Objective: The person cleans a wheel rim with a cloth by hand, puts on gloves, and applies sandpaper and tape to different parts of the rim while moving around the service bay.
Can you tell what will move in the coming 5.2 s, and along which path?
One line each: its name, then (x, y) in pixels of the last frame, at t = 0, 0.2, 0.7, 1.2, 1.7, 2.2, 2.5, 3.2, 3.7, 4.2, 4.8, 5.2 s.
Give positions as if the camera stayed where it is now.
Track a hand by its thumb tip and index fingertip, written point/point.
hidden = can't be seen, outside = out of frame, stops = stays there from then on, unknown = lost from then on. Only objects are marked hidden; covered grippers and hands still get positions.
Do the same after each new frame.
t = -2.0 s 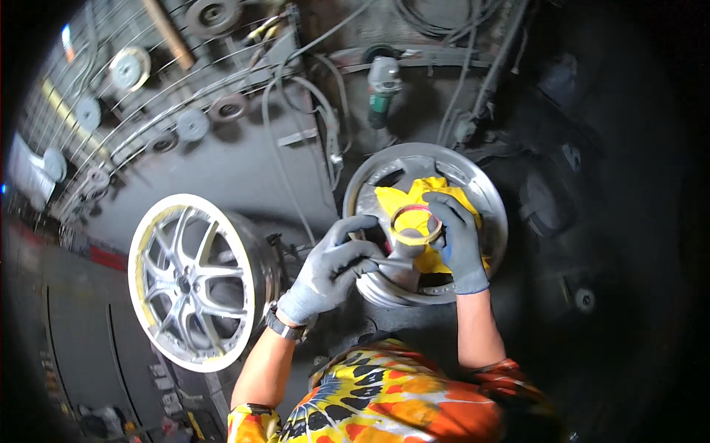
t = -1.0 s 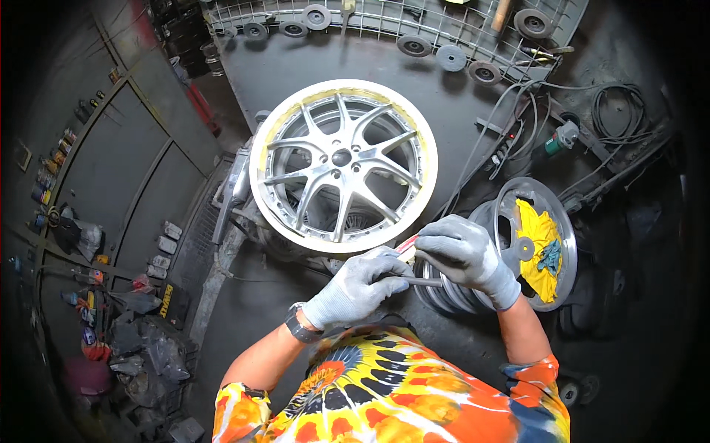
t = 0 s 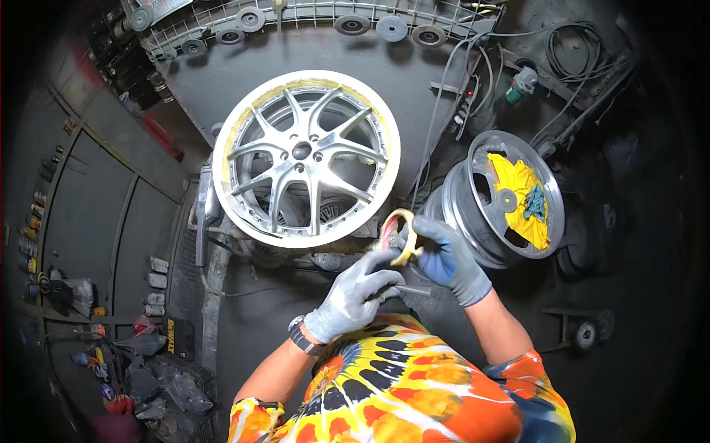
roll of yellow masking tape: (398, 237) (416, 221) (392, 229) (386, 232) (386, 233) (392, 246) (388, 250) (384, 245) (381, 256) (379, 267) (379, 254) (380, 273)
metal rod sanding tool: (407, 289) (397, 269) (381, 266) (378, 266) (377, 271) (393, 277) (395, 276) (378, 257) (372, 247) (371, 233) (377, 258) (371, 245)
left hand: (395, 288)/(399, 274) (381, 274)/(387, 260) (382, 266)/(380, 255) (381, 268)/(378, 258) (381, 274)/(377, 265) (383, 280)/(375, 270) (379, 280)/(374, 280) (370, 264)/(369, 268) (360, 254)/(360, 240) (354, 247)/(357, 233) (366, 267)/(364, 265) (351, 254)/(350, 251)
right hand: (424, 213)/(408, 222) (421, 227)/(414, 231) (398, 246)/(397, 242) (392, 263)/(390, 248) (390, 264)/(389, 246) (394, 259)/(392, 257) (403, 255)/(394, 234) (386, 266)/(377, 252) (377, 260)/(376, 248) (377, 269)/(369, 248) (390, 263)/(371, 253) (373, 260)/(367, 255)

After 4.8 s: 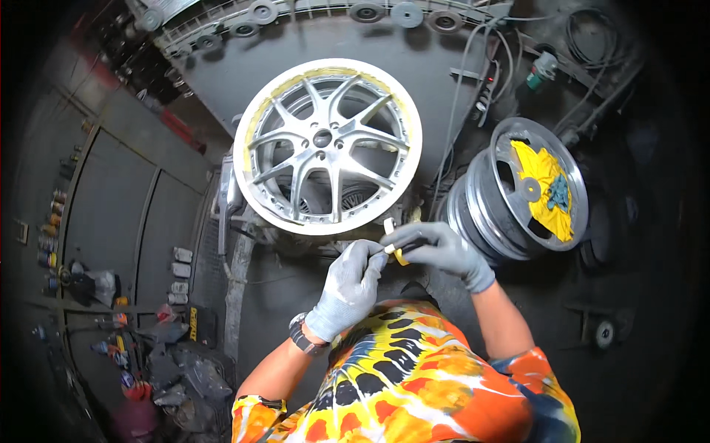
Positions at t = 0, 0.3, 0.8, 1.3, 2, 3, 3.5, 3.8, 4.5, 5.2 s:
roll of yellow masking tape: (395, 241) (396, 261) (422, 215) (432, 219) (400, 253) (389, 259) (384, 243) (398, 254) (387, 241) (384, 243)
metal rod sanding tool: (393, 246) (387, 233) (406, 225) (390, 213) (392, 231) (400, 230) (407, 228) (404, 231) (406, 227) (410, 228)
left hand: (381, 255)/(380, 253) (367, 242)/(366, 239) (380, 242)/(386, 219) (401, 236)/(398, 223) (380, 250)/(382, 227) (381, 248)/(374, 234) (387, 249)/(394, 255) (391, 251)/(383, 239) (392, 251)/(387, 247) (388, 250)/(397, 265)
right hand: (406, 250)/(387, 241) (389, 248)/(384, 243) (398, 232)/(404, 225) (409, 255)/(404, 218) (393, 254)/(397, 248) (393, 239)/(384, 234) (404, 243)/(393, 237) stops

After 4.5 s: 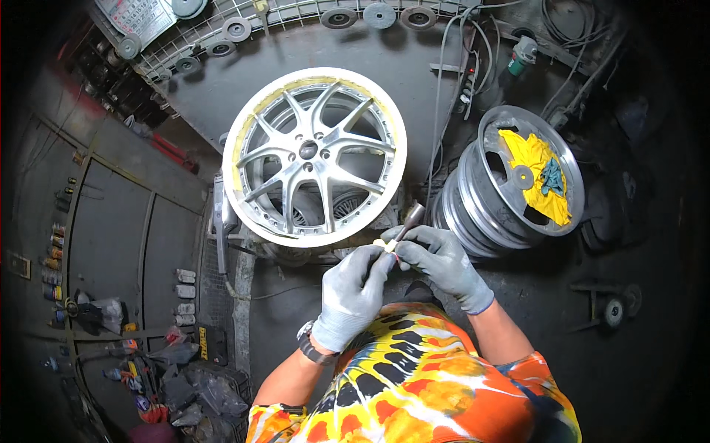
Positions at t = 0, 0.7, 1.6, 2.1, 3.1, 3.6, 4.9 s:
left hand: (389, 257)/(384, 253) (385, 257)/(395, 271) (391, 257)/(386, 253) (384, 252)/(397, 263) (386, 253)/(397, 272) (385, 254)/(378, 244) (385, 247)/(399, 258)

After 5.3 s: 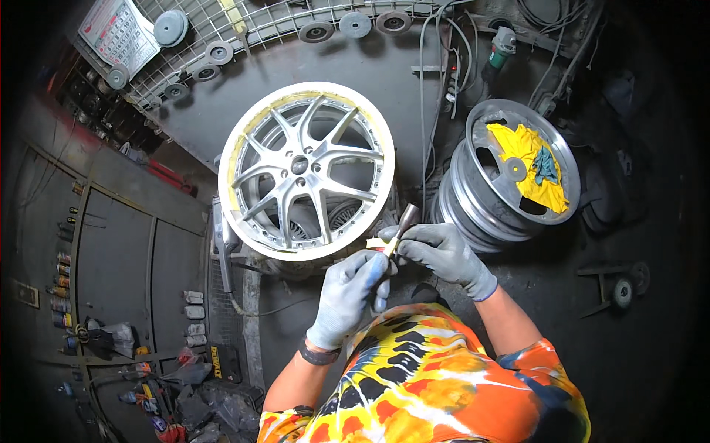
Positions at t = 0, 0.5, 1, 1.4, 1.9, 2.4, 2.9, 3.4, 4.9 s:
roll of yellow masking tape: (379, 246) (393, 240) (422, 214) (469, 173) (485, 147) (505, 130) (535, 133) (540, 119) (535, 119)
metal rod sanding tool: (398, 234) (402, 230) (402, 212) (446, 179) (444, 188) (445, 158) (454, 157) (470, 176) hidden
left hand: (380, 255)/(389, 267) (390, 253)/(385, 248) (395, 232)/(402, 235) (433, 196)/(444, 208) (449, 189)/(435, 175) (457, 172)/(448, 167) (455, 166)/(458, 162) (423, 173)/(411, 163) (459, 164)/(458, 164)
right hand: (401, 244)/(392, 245) (405, 239)/(398, 240) (417, 225)/(401, 216) (453, 187)/(442, 189) (456, 171)/(448, 176) (487, 153)/(481, 145) (518, 149)/(519, 145) (478, 177)/(476, 171) (530, 149)/(535, 147)

